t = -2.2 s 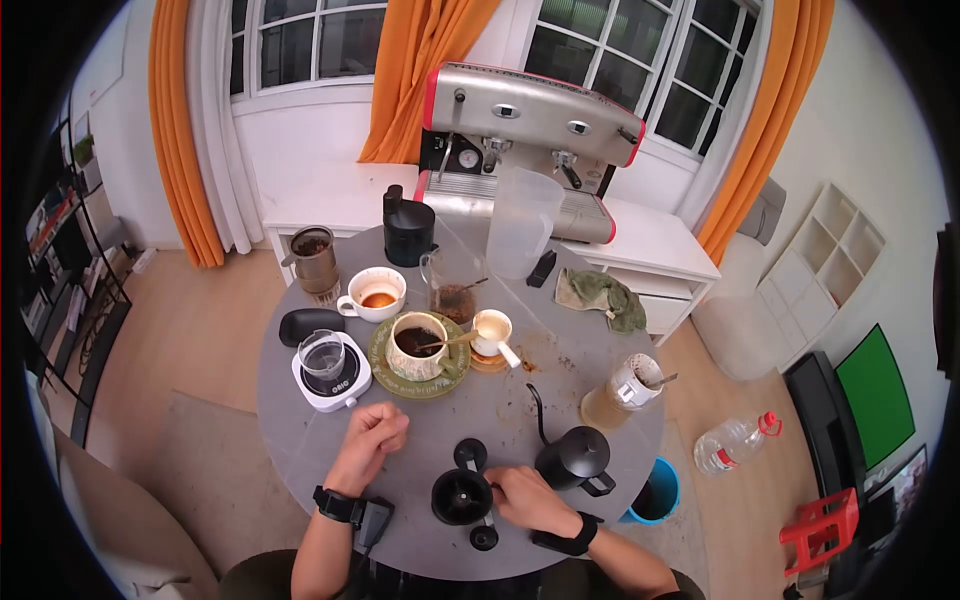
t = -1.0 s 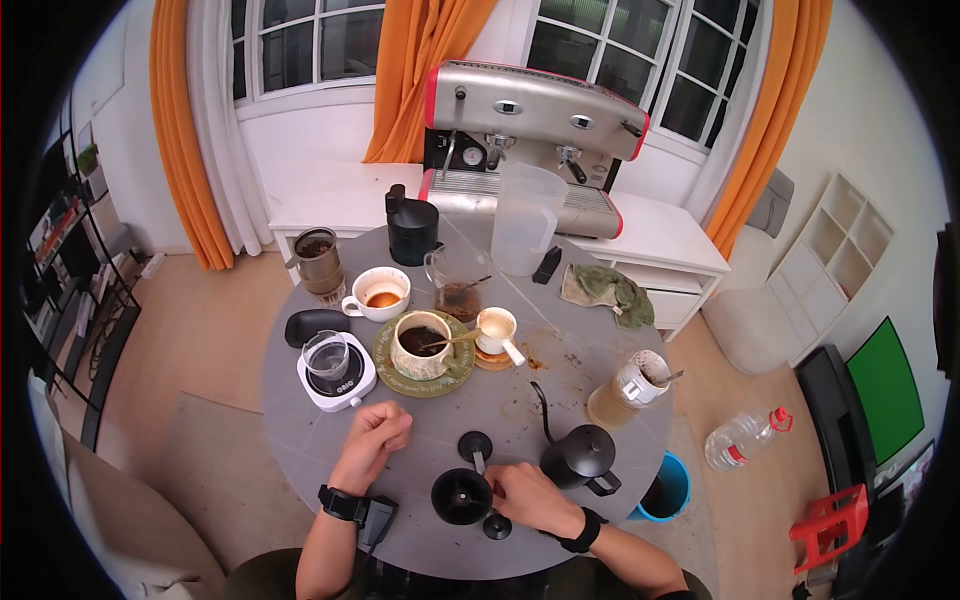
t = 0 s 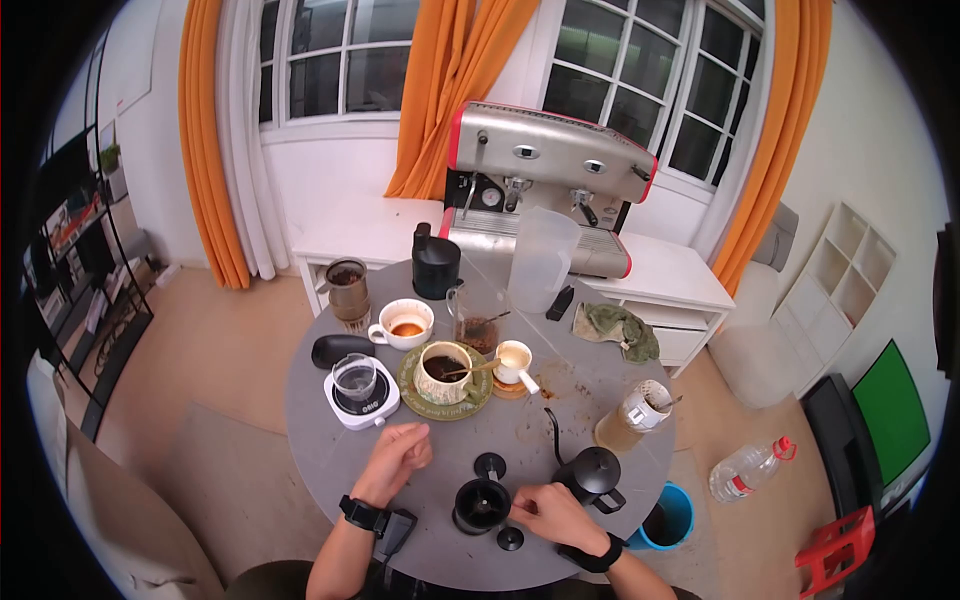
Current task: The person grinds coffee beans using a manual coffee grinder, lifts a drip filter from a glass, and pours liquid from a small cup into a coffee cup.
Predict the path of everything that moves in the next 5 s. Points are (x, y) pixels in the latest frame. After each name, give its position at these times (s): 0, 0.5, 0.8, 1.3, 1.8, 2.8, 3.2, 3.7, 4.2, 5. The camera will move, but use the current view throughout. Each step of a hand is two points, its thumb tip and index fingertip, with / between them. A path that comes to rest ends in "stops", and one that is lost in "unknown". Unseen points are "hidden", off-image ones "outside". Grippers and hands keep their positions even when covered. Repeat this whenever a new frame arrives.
grinder lid with crank handle: (492, 477) (492, 477) (492, 477) (492, 477) (492, 477) (492, 477) (492, 477) (492, 477) (492, 477) (515, 527)
long black spoon: (494, 318) (494, 318) (494, 318) (485, 318) (491, 310) (536, 515) (569, 309) (493, 303) (494, 316) (494, 316)
left hand: (424, 424)/(407, 452) (434, 411)/(421, 438) (458, 410)/(453, 407) (454, 423)/(446, 416) (459, 427)/(450, 422) (455, 425)/(447, 420) (454, 424)/(445, 419) (457, 425)/(448, 419) (457, 433)/(451, 424) (446, 520)/(495, 475)
right hand: (505, 509)/(523, 511) (591, 496)/(602, 515) (625, 395)/(618, 406) (497, 302)/(511, 326) (506, 300)/(510, 312) (594, 539)/(603, 540) (651, 333)/(646, 379) (511, 294)/(513, 308) (491, 311)/(511, 342) (501, 538)/(514, 511)

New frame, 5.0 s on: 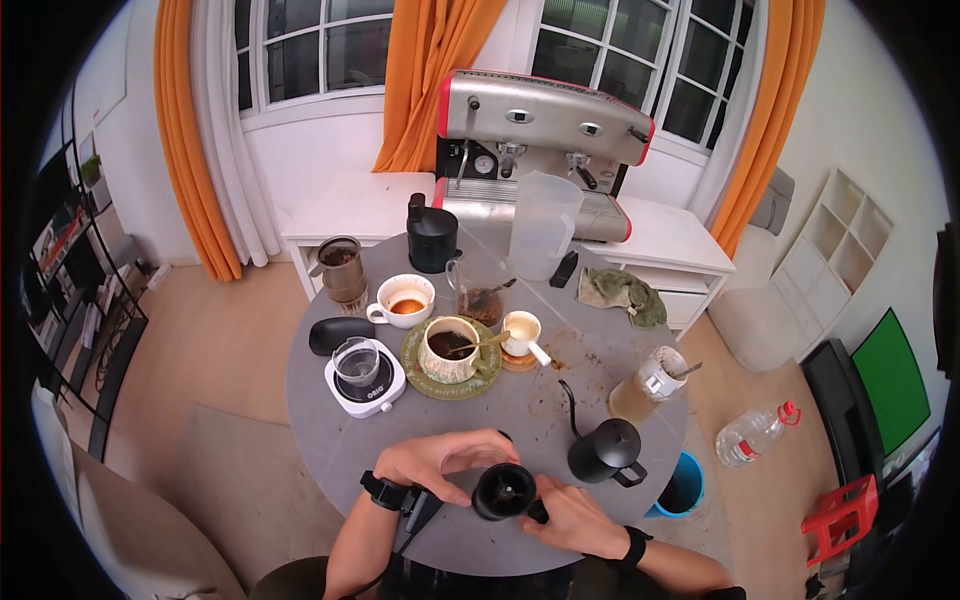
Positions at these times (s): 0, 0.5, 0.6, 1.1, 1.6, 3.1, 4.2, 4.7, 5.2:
grinder lid with crank handle: (535, 508) (534, 493) (542, 497) (561, 501) (545, 510) (451, 460) (553, 476) (474, 447) (491, 512)
left hand: (468, 511)/(516, 458) (469, 512)/(517, 459) (470, 511)/(518, 458) (459, 437)/(518, 422) (503, 474)/(534, 490) (490, 536)/(521, 511) (492, 529)/(520, 505) (489, 531)/(517, 509) (489, 536)/(521, 506)
right hand: (523, 522)/(534, 491) (538, 506)/(543, 491) (545, 507)/(549, 498) (610, 535)/(607, 516) (594, 540)/(590, 528) (413, 442)/(395, 417) (613, 466)/(606, 435) (432, 408)/(446, 377) outside/(418, 590)

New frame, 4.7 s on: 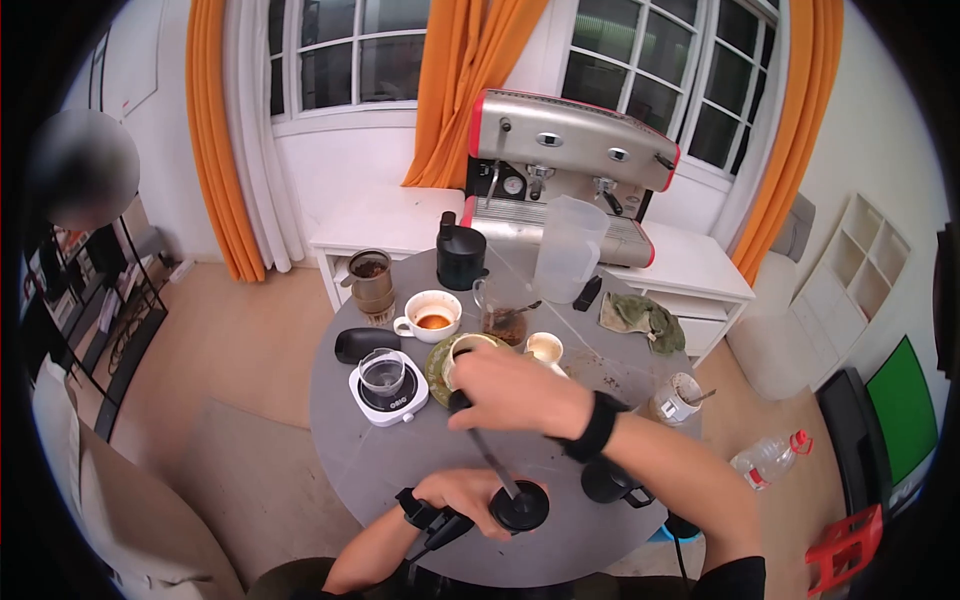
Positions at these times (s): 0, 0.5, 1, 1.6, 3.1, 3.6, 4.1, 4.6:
grinder lid with crank handle: (492, 460) (507, 522) (573, 523) (501, 457) (522, 457) (391, 545) (559, 536) (535, 459)
left hand: (500, 541)/(529, 523) (500, 546)/(533, 519) (506, 541)/(533, 523) (503, 544)/(531, 524) (503, 545)/(531, 525) (523, 550)/(537, 516) (507, 544)/(535, 524) (503, 544)/(530, 526)
right hand: (456, 421)/(471, 392) outside/(430, 592) (644, 554)/(625, 532) (482, 413)/(490, 385) (527, 412)/(522, 384) (415, 552)/(389, 518) (633, 588)/(607, 566) (554, 422)/(541, 391)

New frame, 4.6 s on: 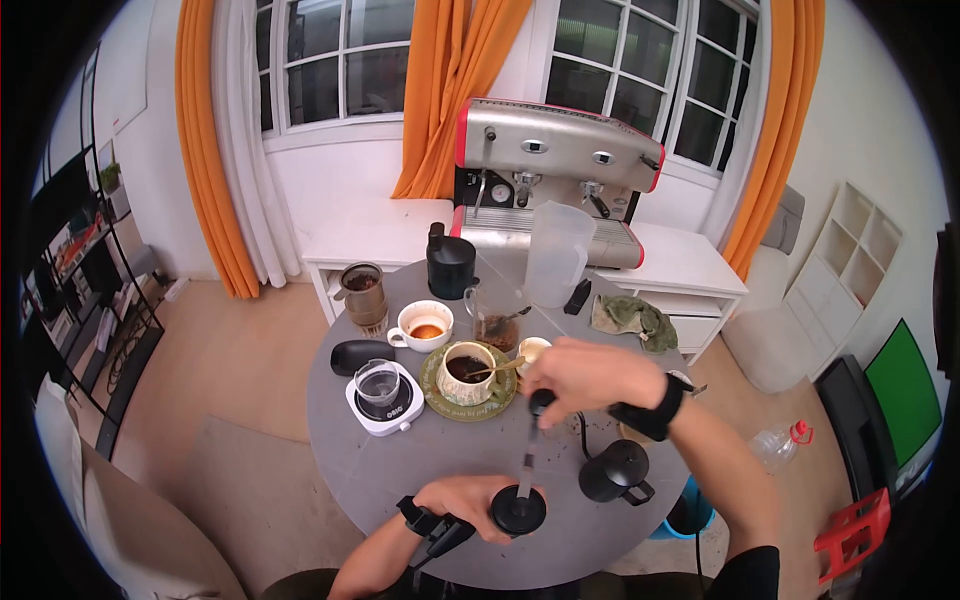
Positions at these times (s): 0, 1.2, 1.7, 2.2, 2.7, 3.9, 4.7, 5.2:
black manual coffee grinder body: (513, 513) (512, 514) (512, 512) (511, 514) (513, 515) (512, 514) (496, 534) (510, 498)
grinder lid with crank handle: (530, 460) (566, 525) (500, 460) (505, 537) (553, 497) (527, 551) (505, 579) (538, 541)
left hand: (503, 546)/(529, 527) (505, 545)/(533, 525) (502, 546)/(530, 524) (498, 546)/(529, 522) (506, 544)/(539, 515) (501, 550)/(532, 530) (495, 571)/(527, 541) (522, 540)/(541, 491)
right hand: (546, 424)/(533, 394) (637, 553)/(614, 533) (480, 420)/(476, 387) outside (623, 488)/(615, 460) outside (532, 557)/(492, 485) (500, 542)/(515, 495)

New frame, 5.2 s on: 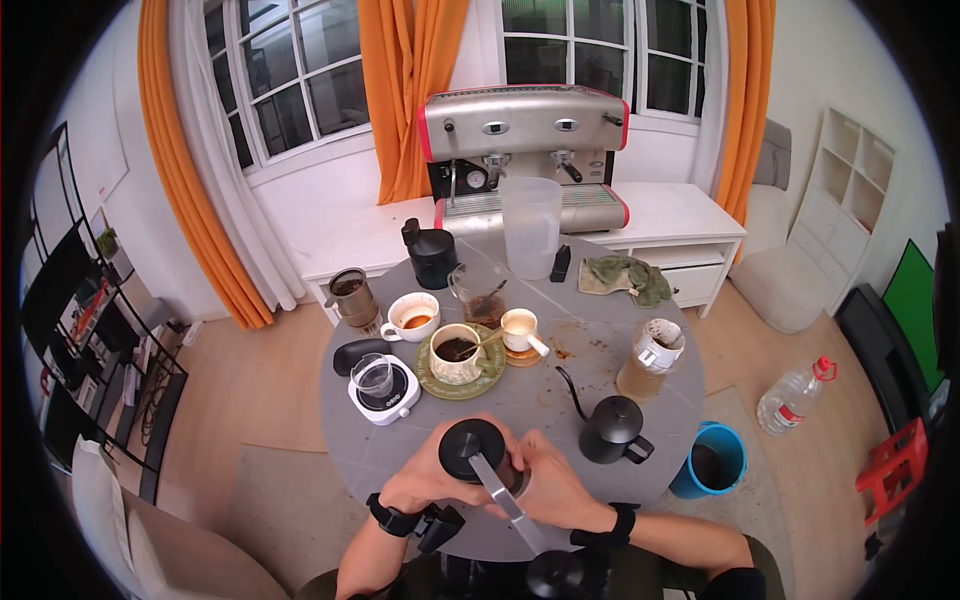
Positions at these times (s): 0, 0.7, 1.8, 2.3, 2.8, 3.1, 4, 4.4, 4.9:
black manual coffee grinder body: (478, 460) (473, 458) (497, 487) stops
grinder lid with crank handle: (506, 501) (480, 503) (497, 526) stops
clear grinder catch cup: (511, 477) (555, 468) (632, 446) (710, 286) (666, 327) (666, 327) (557, 467) (549, 479) (544, 482)
left hand: (494, 501)/(509, 452) (475, 495)/(494, 452) (486, 522)/(524, 499) (448, 446)/(461, 385) (479, 438)/(486, 401) (476, 434)/(480, 403) (479, 427)/(481, 405) (485, 429)/(488, 411) (489, 432)/(493, 414)
right hand: (489, 509)/(502, 462) (535, 495)/(551, 450) (606, 486)/(616, 421) (707, 310)/(714, 268) (686, 320)/(662, 307) (686, 322)/(661, 303) (550, 488)/(555, 436) (544, 499)/(547, 456) (544, 500)/(547, 461)

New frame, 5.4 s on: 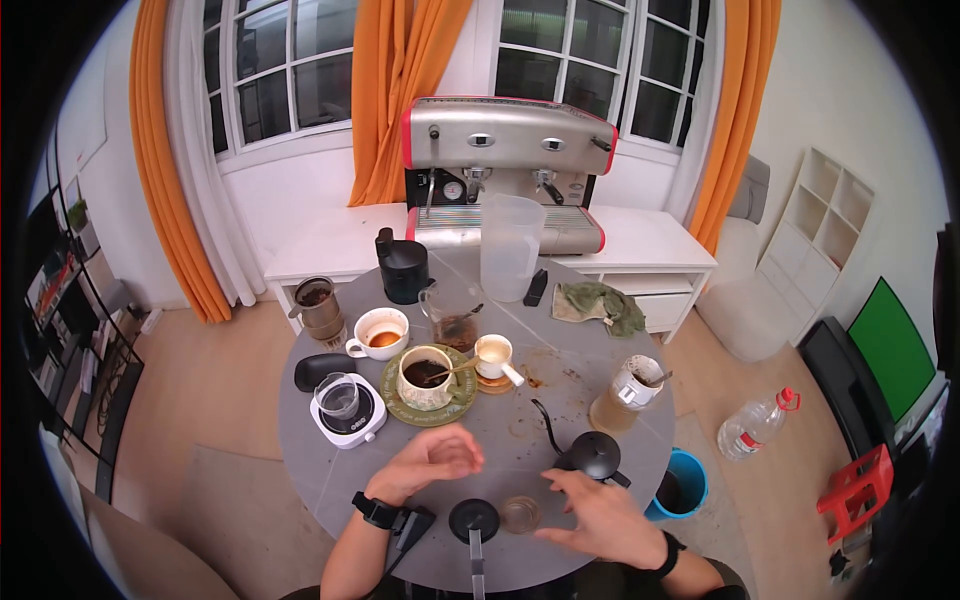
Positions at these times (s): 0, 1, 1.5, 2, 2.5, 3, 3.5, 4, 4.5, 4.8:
white drip filter: (639, 381) (639, 383) (642, 381) (645, 360) (645, 351) (604, 281) (490, 263) (459, 265) (447, 263) (447, 266)
glass of pale coffee: (612, 411) (632, 412) (631, 412) (618, 409) (619, 402) (599, 348) (522, 321) (490, 318) (478, 316) (478, 317)
left hand: (469, 473)/(472, 452) (637, 423)/(643, 344) (648, 414)/(647, 340) (658, 395)/(644, 321) (656, 386)/(638, 314) (622, 321)/(588, 245) (509, 297)/(468, 238) (476, 297)/(435, 243) (465, 296)/(424, 241) (463, 298)/(424, 246)
right hand: (540, 536)/(552, 479) (626, 429)/(621, 383) (621, 426)/(620, 382) (614, 428)/(617, 392) (615, 418)/(617, 382) (595, 370)/(597, 325) (536, 350)/(522, 301) (516, 326)/(488, 308) (502, 331)/(475, 320) (500, 333)/(474, 322)

